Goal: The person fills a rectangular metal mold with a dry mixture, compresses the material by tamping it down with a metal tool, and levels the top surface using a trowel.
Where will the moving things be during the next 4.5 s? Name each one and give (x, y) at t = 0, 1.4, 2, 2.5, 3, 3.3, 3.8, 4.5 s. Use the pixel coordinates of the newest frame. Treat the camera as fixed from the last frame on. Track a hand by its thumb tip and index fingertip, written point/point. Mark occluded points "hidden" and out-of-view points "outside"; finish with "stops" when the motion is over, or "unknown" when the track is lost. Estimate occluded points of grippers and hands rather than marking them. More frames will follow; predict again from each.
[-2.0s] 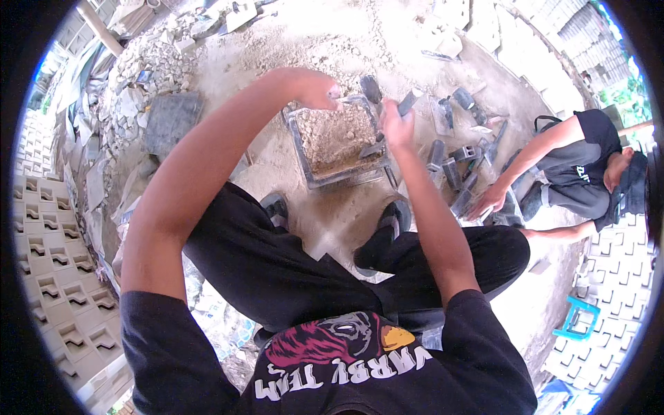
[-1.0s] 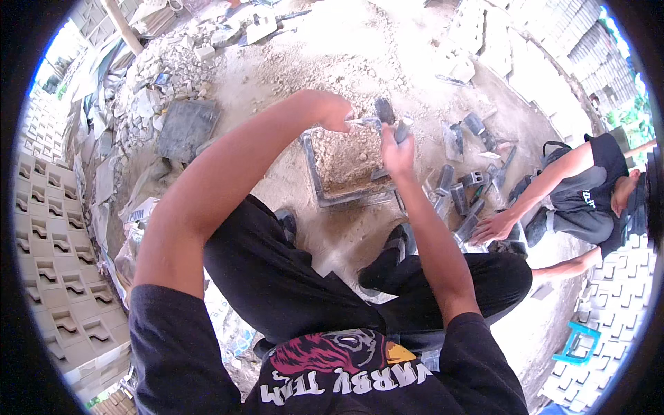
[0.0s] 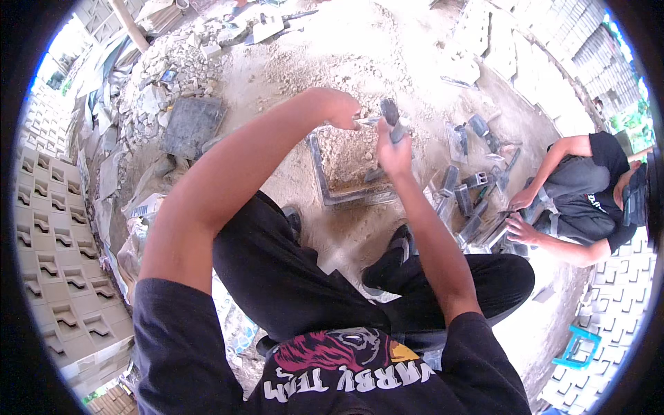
metal tamping rod with flat blade: (390, 151) (363, 163) (354, 159) (377, 149) (359, 164) (357, 154) (349, 158) (390, 160)
left hand: (357, 130)/(350, 115) (339, 125)/(332, 112) (335, 118)/(323, 108) (334, 119)/(329, 106) (339, 122)/(333, 108) (335, 121)/(327, 110) (332, 118)/(325, 105) (348, 118)/(339, 106)
right hand: (383, 122)/(378, 136) (347, 135)/(353, 161) (335, 139)/(345, 165) (357, 128)/(356, 148) (343, 145)/(350, 170) (346, 136)/(350, 162) (331, 143)/(337, 169) (378, 134)/(379, 152)

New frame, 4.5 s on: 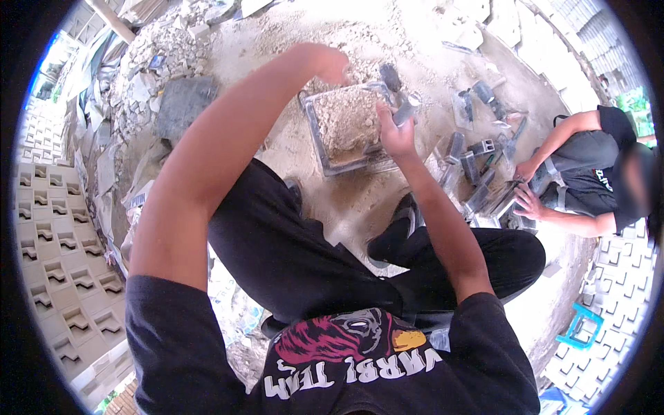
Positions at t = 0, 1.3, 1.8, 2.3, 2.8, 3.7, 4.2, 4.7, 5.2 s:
metal tamping rod with flat blade: (394, 124) (410, 123) (389, 116) (371, 101) (334, 98) (353, 114) (370, 114) (359, 118) (354, 101)
left hand: (347, 82)/(337, 70) (354, 87)/(347, 72) (346, 86)/(337, 74) (333, 90)/(327, 75) (305, 73)/(301, 66) (314, 78)/(299, 73) (317, 78)/(307, 67) (316, 75)/(306, 66) (312, 68)/(303, 61)
right hand: (380, 97)/(382, 116) (396, 98)/(393, 113) (369, 104)/(370, 116) (356, 78)/(358, 106) (314, 80)/(328, 101) (336, 100)/(337, 119) (356, 95)/(359, 113) (336, 103)/(339, 121) (333, 87)/(337, 109)

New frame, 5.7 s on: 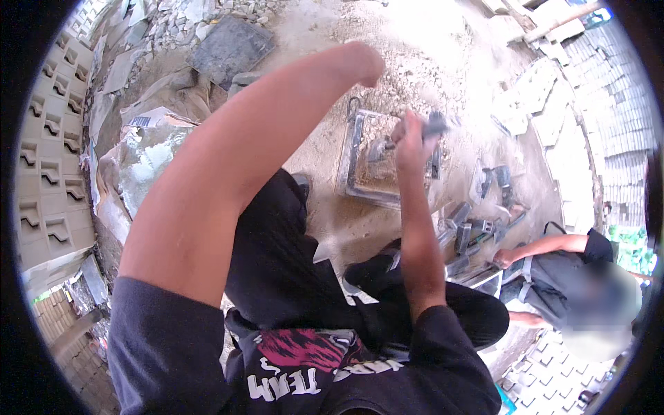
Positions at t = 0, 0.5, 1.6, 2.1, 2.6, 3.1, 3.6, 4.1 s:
metal tamping rod with flat blade: (412, 136) (407, 121) (424, 116) (434, 126) (420, 141) (418, 151) (413, 179) (410, 184)
left hand: (372, 89)/(364, 76) (413, 65)/(405, 79) (354, 104)/(370, 101) (359, 105)/(375, 102) (368, 105)/(382, 110) (372, 103)/(384, 106) (376, 106)/(386, 105) (378, 107)/(387, 105)
right hand: (410, 113)/(405, 134) (395, 103)/(392, 116) (414, 95)/(412, 114) (424, 109)/(422, 127) (416, 124)/(412, 141) (407, 134)/(400, 150) (410, 161)/(403, 179) (399, 164)/(397, 183)

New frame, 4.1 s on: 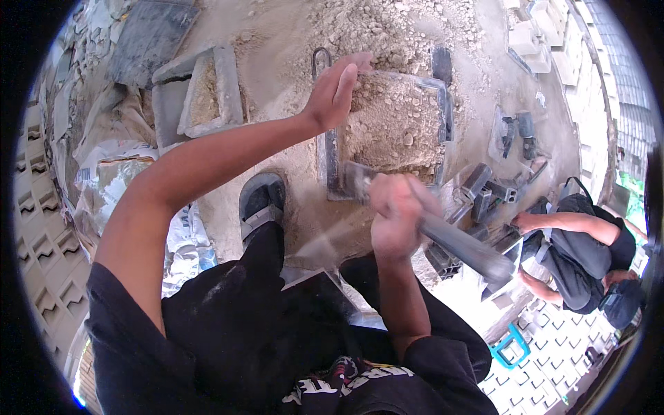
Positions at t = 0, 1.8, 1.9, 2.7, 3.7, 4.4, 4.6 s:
metal tamping rod with flat blade: (417, 216) (477, 153) (475, 154) (472, 176) (479, 198) (478, 173) (462, 155)
left hand: (354, 66)/(369, 56) (368, 88)/(394, 94) (367, 87)/(394, 94) (386, 112)/(399, 105) (389, 165)/(411, 105) (376, 102)/(389, 85) (376, 77)/(391, 67)
right hand: (398, 184)/(397, 212) (504, 120)/(460, 136) (502, 122)/(460, 136) (494, 136)/(460, 155) (484, 153)/(459, 179) (470, 137)/(450, 162) (464, 122)/(445, 149)

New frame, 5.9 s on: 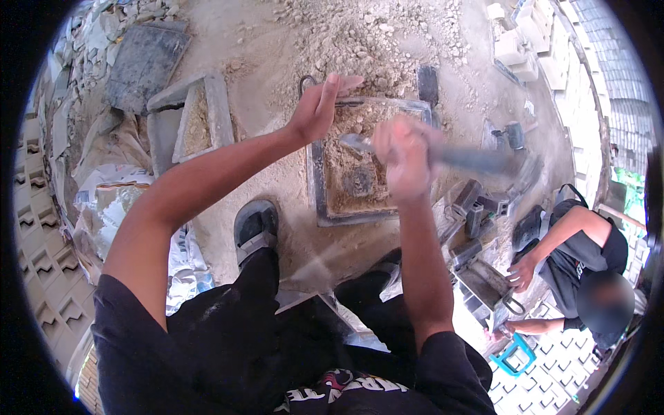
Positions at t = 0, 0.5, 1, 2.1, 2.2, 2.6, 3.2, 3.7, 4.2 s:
metal tamping rod with flat blade: (427, 154) (410, 94) (399, 94) (467, 113) (464, 116) (487, 133) (485, 157) (478, 133) (472, 187)
left hand: (333, 76)/(359, 84) (317, 59)/(355, 81) (311, 54)/(352, 77) (401, 81)/(409, 100) (404, 84)/(411, 100) (413, 102)/(415, 109) (423, 126)/(422, 122) (416, 112)/(422, 113) (420, 155)/(421, 139)
right hand: (397, 123)/(396, 155) (381, 73)/(384, 100) (369, 73)/(372, 102) (437, 91)/(440, 115) (449, 91)/(450, 115) (484, 96)/(462, 124) (493, 123)/(469, 141) (482, 106)/(459, 118) (478, 152)/(460, 168)

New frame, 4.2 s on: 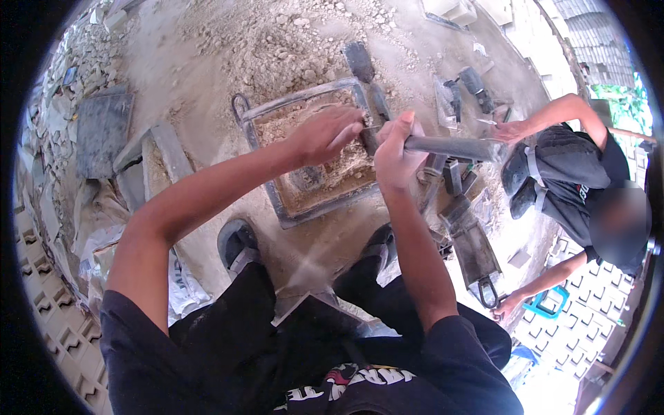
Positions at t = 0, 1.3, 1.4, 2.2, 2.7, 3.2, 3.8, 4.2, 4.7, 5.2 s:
metal tamping rod with flat blade: (417, 143) (413, 173) (423, 174) (426, 185) (427, 178) (431, 175) (429, 132) (413, 122) (422, 126) (390, 122)
left hand: (358, 130)/(360, 114) (312, 123)/(331, 108) (321, 140)/(339, 127) (340, 134)/(358, 121) (360, 138)/(374, 124) (357, 136)/(364, 116) (342, 97)/(348, 80) (339, 86)/(354, 79) (322, 93)/(339, 84) (319, 105)/(334, 99)
right hand: (411, 106)/(398, 129) (389, 162)/(394, 183) (390, 166)/(396, 187) (405, 165)/(403, 186) (414, 154)/(407, 180) (434, 143)/(410, 160) (432, 117)/(404, 139) (410, 83)/(389, 108) (417, 97)/(405, 126) (371, 113)/(376, 138)

